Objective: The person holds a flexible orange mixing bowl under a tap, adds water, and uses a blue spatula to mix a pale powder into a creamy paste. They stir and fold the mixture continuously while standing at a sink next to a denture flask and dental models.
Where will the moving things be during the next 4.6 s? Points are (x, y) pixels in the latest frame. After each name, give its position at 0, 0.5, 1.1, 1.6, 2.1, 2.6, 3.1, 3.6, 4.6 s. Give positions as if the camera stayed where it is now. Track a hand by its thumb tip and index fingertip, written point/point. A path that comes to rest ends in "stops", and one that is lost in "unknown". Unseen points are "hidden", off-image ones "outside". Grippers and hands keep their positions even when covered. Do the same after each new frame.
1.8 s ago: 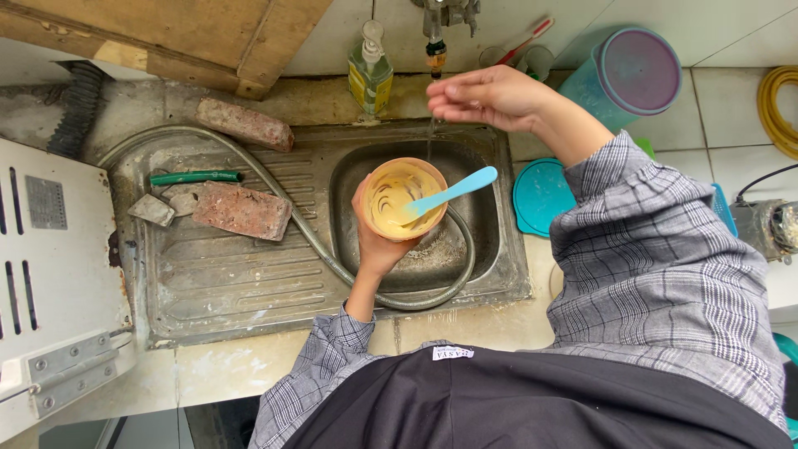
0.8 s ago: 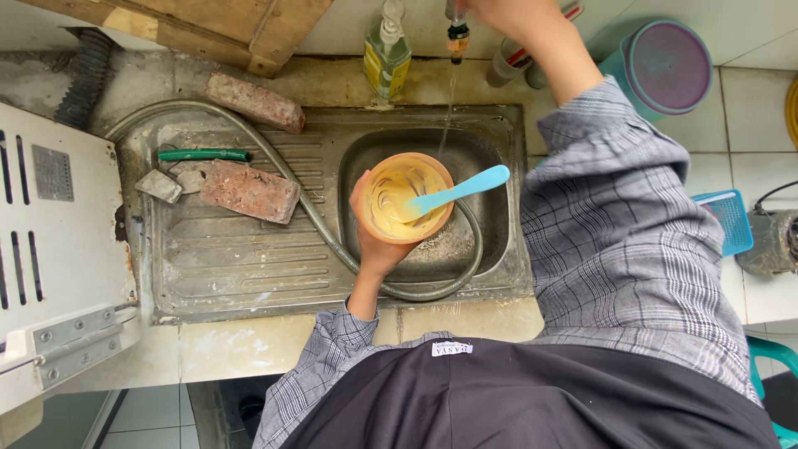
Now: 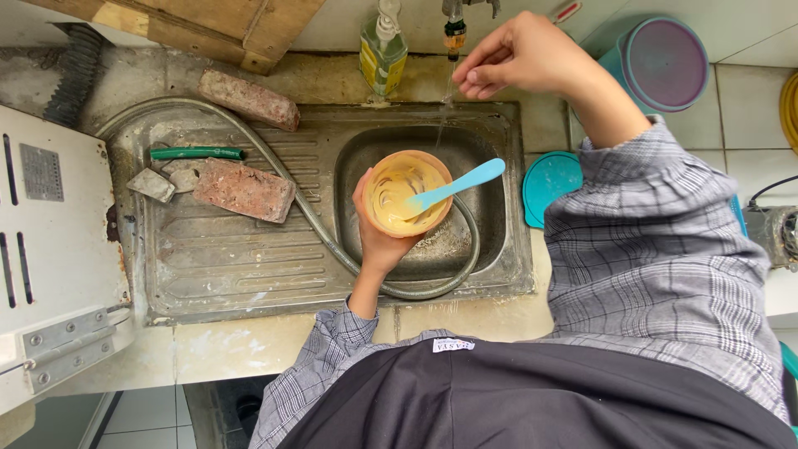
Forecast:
orange mixing bowl: (408, 193) (413, 181) (403, 183) (406, 193) (404, 217) (514, 279) (627, 359) (684, 350) (682, 210)
blue spatula: (456, 186) (458, 177) (423, 190) (458, 183) (457, 202) (548, 285) (669, 413) (739, 385) (764, 233)
left hand: (433, 226)/(370, 171) (442, 215)/(376, 158) (438, 211)/(369, 160) (434, 224)/(364, 171) (433, 245)/(361, 194) (517, 319)/(497, 233) (620, 393)/(624, 316) (672, 387)/(684, 306) (683, 250)/(664, 189)
right hand: (471, 80)/(459, 78) (446, 146)/(426, 138) (418, 172)/(404, 163) unknown

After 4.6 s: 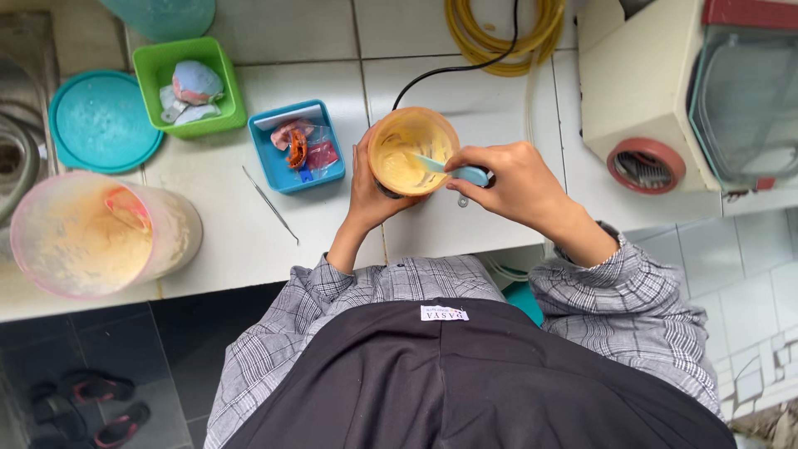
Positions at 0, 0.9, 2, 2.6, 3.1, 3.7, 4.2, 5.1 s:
orange mixing bowl: (413, 152) (390, 159) stops
blue spatula: (446, 168) (423, 170) (410, 103) (422, 146) (411, 154) (387, 144) (430, 143) (438, 126)
left hand: (428, 198)/(381, 127) (411, 200)/(356, 132) (389, 202)/(366, 119) (398, 204)/(356, 127) (399, 204)/(356, 127) (380, 200)/(368, 114) (396, 204)/(358, 129) (397, 198)/(354, 129)
right hand: (449, 185)/(449, 164) (416, 173)/(411, 163) (408, 108)/(404, 101) (418, 159)/(419, 154) (409, 161)/(410, 156) (404, 151)/(385, 145) (432, 137)/(429, 133) (441, 110)/(442, 116)

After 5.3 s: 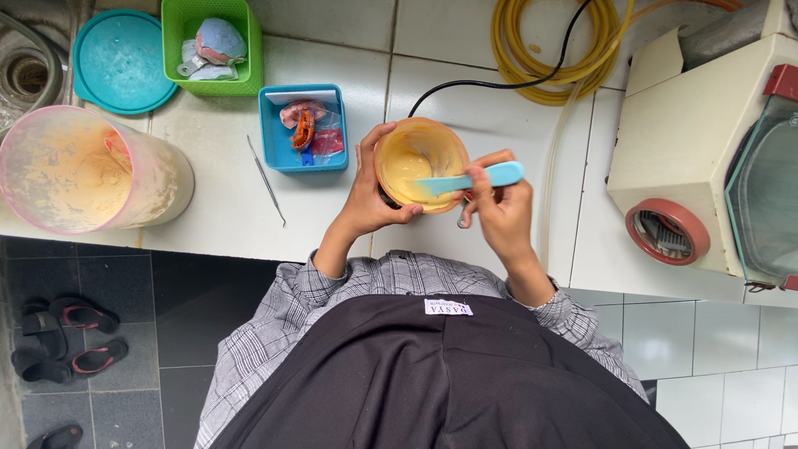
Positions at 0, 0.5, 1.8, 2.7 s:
blue spatula: (466, 181) (440, 163) stops
right hand: (471, 166)/(469, 169) (428, 172)/(428, 164) (430, 165)/(421, 154) (440, 162)/(438, 151)

